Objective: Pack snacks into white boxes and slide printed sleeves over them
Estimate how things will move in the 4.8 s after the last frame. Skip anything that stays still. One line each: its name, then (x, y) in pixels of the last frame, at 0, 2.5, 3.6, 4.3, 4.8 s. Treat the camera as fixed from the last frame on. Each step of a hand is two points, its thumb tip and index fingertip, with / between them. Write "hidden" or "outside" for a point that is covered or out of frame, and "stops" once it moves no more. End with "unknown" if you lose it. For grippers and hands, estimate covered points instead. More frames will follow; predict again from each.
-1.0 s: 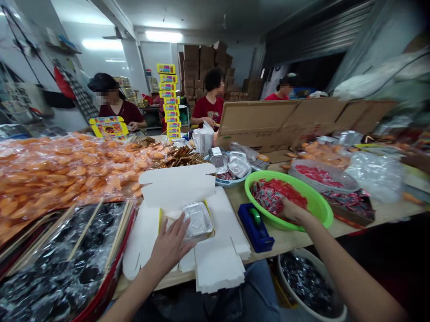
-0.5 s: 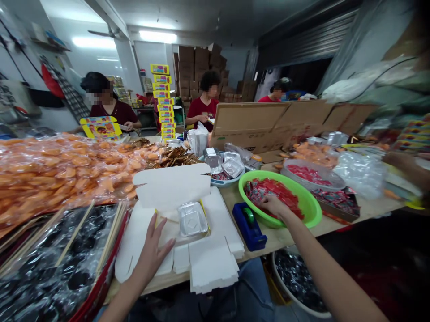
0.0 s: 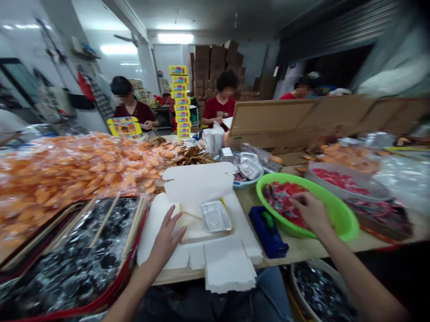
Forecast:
red seasoning sachet: (290, 202) (221, 230) stops
gold foil packet: hidden (141, 172) (221, 223) (224, 226) (221, 212)
left hand: (181, 226)/(181, 214) (148, 176)/(141, 172) (227, 240)/(223, 219) (227, 240)/(228, 222) (215, 217)/(222, 203)
right hand: (288, 199)/(290, 200) (231, 233)/(229, 228) (235, 223)/(231, 224) (231, 220)/(230, 222) (232, 225)/(229, 219)

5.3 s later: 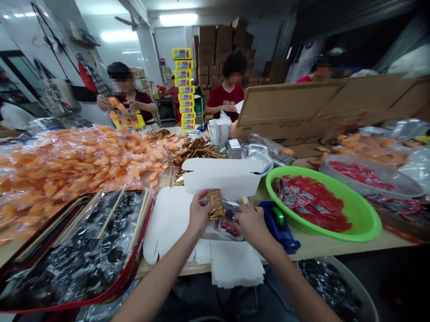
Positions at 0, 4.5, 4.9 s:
gold foil packet: (215, 204) hidden (224, 246)
left hand: (216, 202)/(208, 192) (97, 156)/(100, 158) (85, 168)/(91, 167)

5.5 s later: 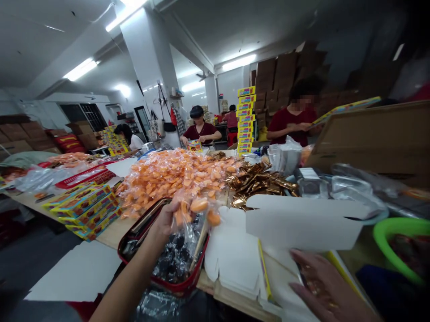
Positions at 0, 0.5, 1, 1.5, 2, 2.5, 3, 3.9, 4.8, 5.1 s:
printed snack box with white inside: (309, 259) (309, 259) (309, 259) (309, 259) (309, 259) (309, 259) (309, 259) (308, 265) outside outside
clear bag of orange snacks: (202, 210) (267, 272) (297, 262) (298, 266) (260, 291) (299, 275) (292, 272) (289, 269) hidden hidden
clear bag of orange snacks: (184, 209) (237, 253) (235, 237) (236, 241) (253, 250) (203, 185) hidden hidden hidden hidden
left hand: (182, 201)/(184, 205) (246, 247)/(255, 247) (233, 233)/(236, 218) (228, 224)/(238, 226) (252, 244)/(256, 238) (226, 192)/(216, 183) (264, 248)/(256, 226) (269, 218)/(266, 213) outside/(279, 291) outside/(282, 304)
right hand: (298, 281)/(293, 254) (275, 255)/(274, 246) (313, 256)/(316, 251) (312, 256)/(314, 249) (256, 260)/(261, 259) (293, 255)/(301, 252) (287, 250)/(286, 247) (356, 242)/(355, 243) outside/(359, 310) outside/(362, 320)

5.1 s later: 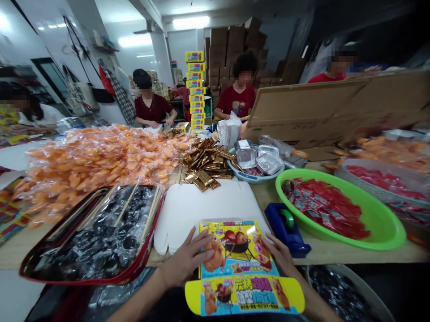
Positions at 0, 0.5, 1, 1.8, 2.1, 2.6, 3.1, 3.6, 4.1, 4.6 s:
printed snack box with white inside: (236, 256) (232, 221) (231, 219) (232, 222) (231, 222) (234, 222) (230, 222) (230, 221) (229, 217) (235, 215)
left hand: (205, 275)/(214, 252) (207, 237)/(209, 219) (206, 225)/(206, 213) (196, 211)/(197, 198) (196, 198)/(188, 213) (198, 210)/(197, 215) (200, 218)/(208, 206) (195, 225)/(210, 210) (194, 222)/(211, 219) (218, 220)/(219, 212)
right hand: (266, 270)/(262, 239) (253, 218)/(253, 208) (264, 197)/(257, 197) (258, 225)/(254, 205) (257, 223)/(254, 205) (255, 225)/(255, 207) (255, 212)/(256, 209) (257, 226)/(252, 215) (255, 226)/(250, 217) (251, 222)/(251, 218)

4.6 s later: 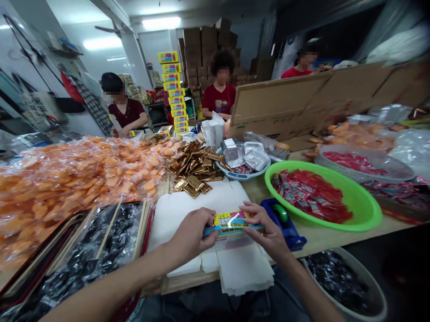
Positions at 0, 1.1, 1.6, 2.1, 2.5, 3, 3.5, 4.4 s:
printed snack box with white inside: (231, 227) (235, 216) (230, 219) (233, 221) (232, 219) (239, 220) (239, 219) (234, 217)
left hand: (214, 233)/(214, 224) (222, 223)/(229, 212) (218, 224)/(225, 213) (224, 223)/(227, 213) (226, 222)/(233, 216) (224, 222)/(232, 216) (226, 222)/(232, 215) (228, 219)/(230, 214)
right hand: (248, 229)/(247, 224) (250, 210)/(244, 205) (254, 201)/(249, 192) (255, 199)/(250, 191) (254, 199)/(255, 187) (297, 234)/(295, 235) (302, 237)/(299, 242) (238, 211)/(248, 211)

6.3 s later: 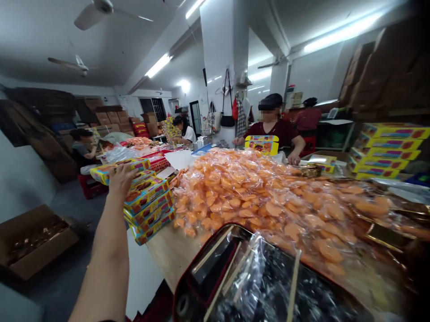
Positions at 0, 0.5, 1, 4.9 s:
printed snack box with white inside: (120, 170) (138, 181) (169, 200) (169, 200)

